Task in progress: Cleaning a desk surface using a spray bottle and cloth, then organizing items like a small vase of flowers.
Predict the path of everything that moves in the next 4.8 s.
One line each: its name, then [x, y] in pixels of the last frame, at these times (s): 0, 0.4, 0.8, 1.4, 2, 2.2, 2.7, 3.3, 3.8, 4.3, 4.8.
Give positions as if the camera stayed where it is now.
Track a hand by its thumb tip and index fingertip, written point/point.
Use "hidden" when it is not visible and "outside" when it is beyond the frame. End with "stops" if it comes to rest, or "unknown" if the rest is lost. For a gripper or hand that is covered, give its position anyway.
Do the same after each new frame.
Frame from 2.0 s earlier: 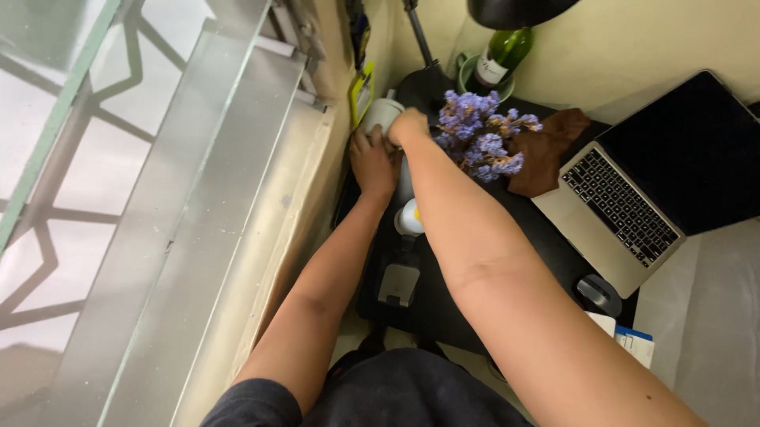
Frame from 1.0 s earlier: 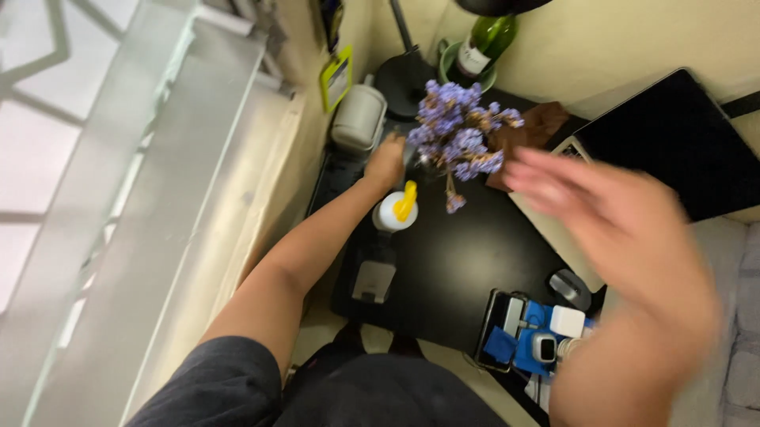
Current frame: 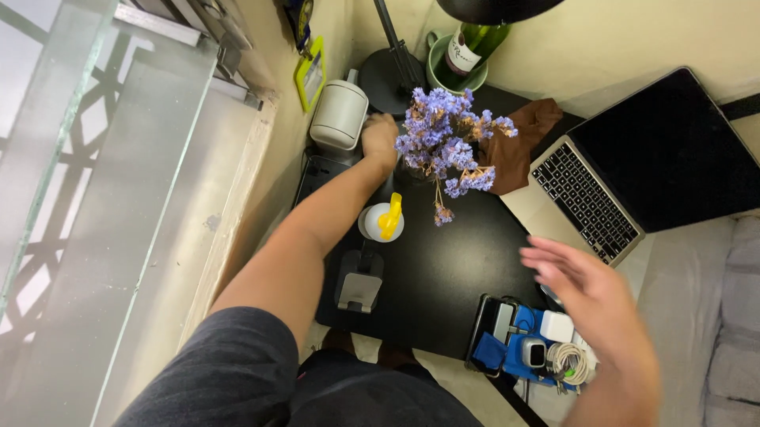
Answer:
left hand: [382, 124]/[377, 116] [389, 136]/[384, 126] [389, 136]/[380, 133] [395, 130]/[392, 133] [360, 120]/[362, 119] [363, 126]/[365, 123] [377, 124]/[370, 123] [380, 138]/[380, 113] [385, 144]/[376, 119] [384, 116]/[389, 103] [366, 136]/[370, 129]
right hand: [544, 266]/[534, 241] [491, 228]/[483, 217] [485, 242]/[483, 228] [445, 239]/[438, 231] [488, 202]/[484, 198] [485, 192]/[479, 188] [485, 195]/[478, 191] [476, 210]/[471, 207] [466, 218]/[460, 215] [465, 225]/[457, 222] [453, 210]/[447, 207]

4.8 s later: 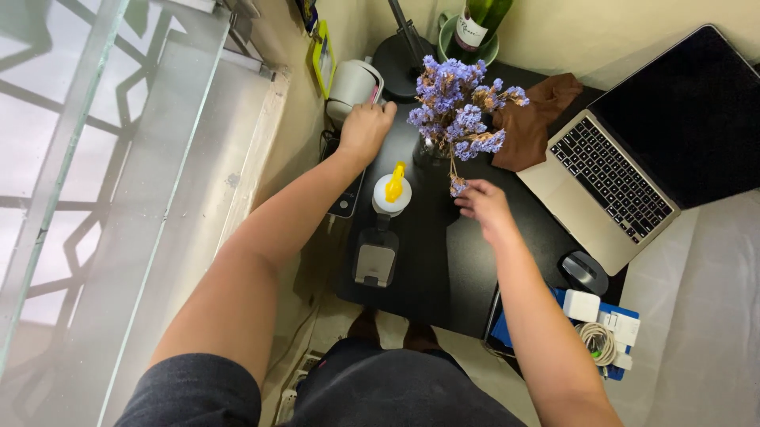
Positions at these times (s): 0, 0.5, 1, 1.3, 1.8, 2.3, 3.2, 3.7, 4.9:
brown cloth: [532, 121] [532, 121] [520, 112] [506, 103] [475, 112] [445, 140] [445, 164] [461, 136] [405, 271]
glass vase of purple flowers: [456, 114] [456, 114] [456, 114] [456, 114] [430, 114] [410, 78] [392, 69] [416, 72] [416, 102]
gray phone stand: [375, 259] [375, 259] [375, 259] [375, 259] [375, 259] [375, 259] [375, 259] [375, 259] [349, 245]
left hand: [378, 118]/[382, 112] [374, 93]/[373, 84] [370, 85]/[365, 58] [378, 110]/[383, 87] [412, 161]/[419, 141] [401, 133]/[407, 111] [396, 118]/[394, 101] [412, 124]/[421, 103] [363, 258]/[327, 224]
right hand: [463, 188]/[458, 186] [515, 162]/[511, 159] [484, 109]/[531, 84] [489, 90]/[520, 67] [442, 122]/[463, 78] [427, 132]/[425, 102] [439, 164]/[425, 154] [441, 165]/[442, 142] [406, 266]/[399, 258]

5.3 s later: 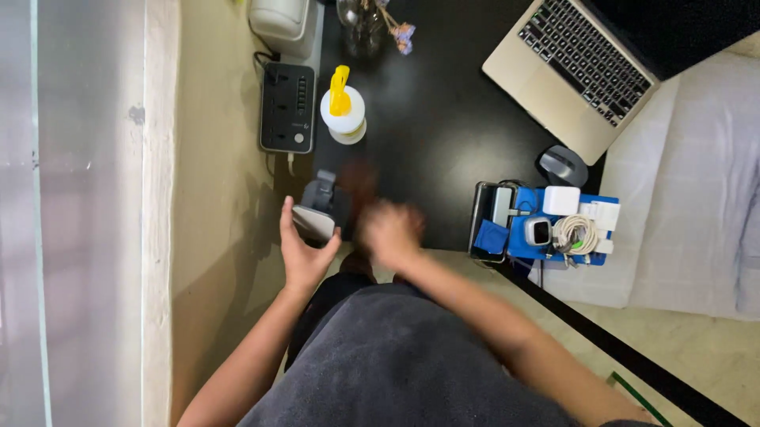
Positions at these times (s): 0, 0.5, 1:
brown cloth: [370, 202] [427, 162] [597, 190]
gray phone stand: [317, 215] [359, 195] [396, 192]
left hand: [335, 231]/[282, 200] [381, 208]/[333, 177] [542, 56]/[547, 47]
right hand: [379, 235]/[373, 208] [410, 199]/[405, 171] [646, 143]/[599, 145]

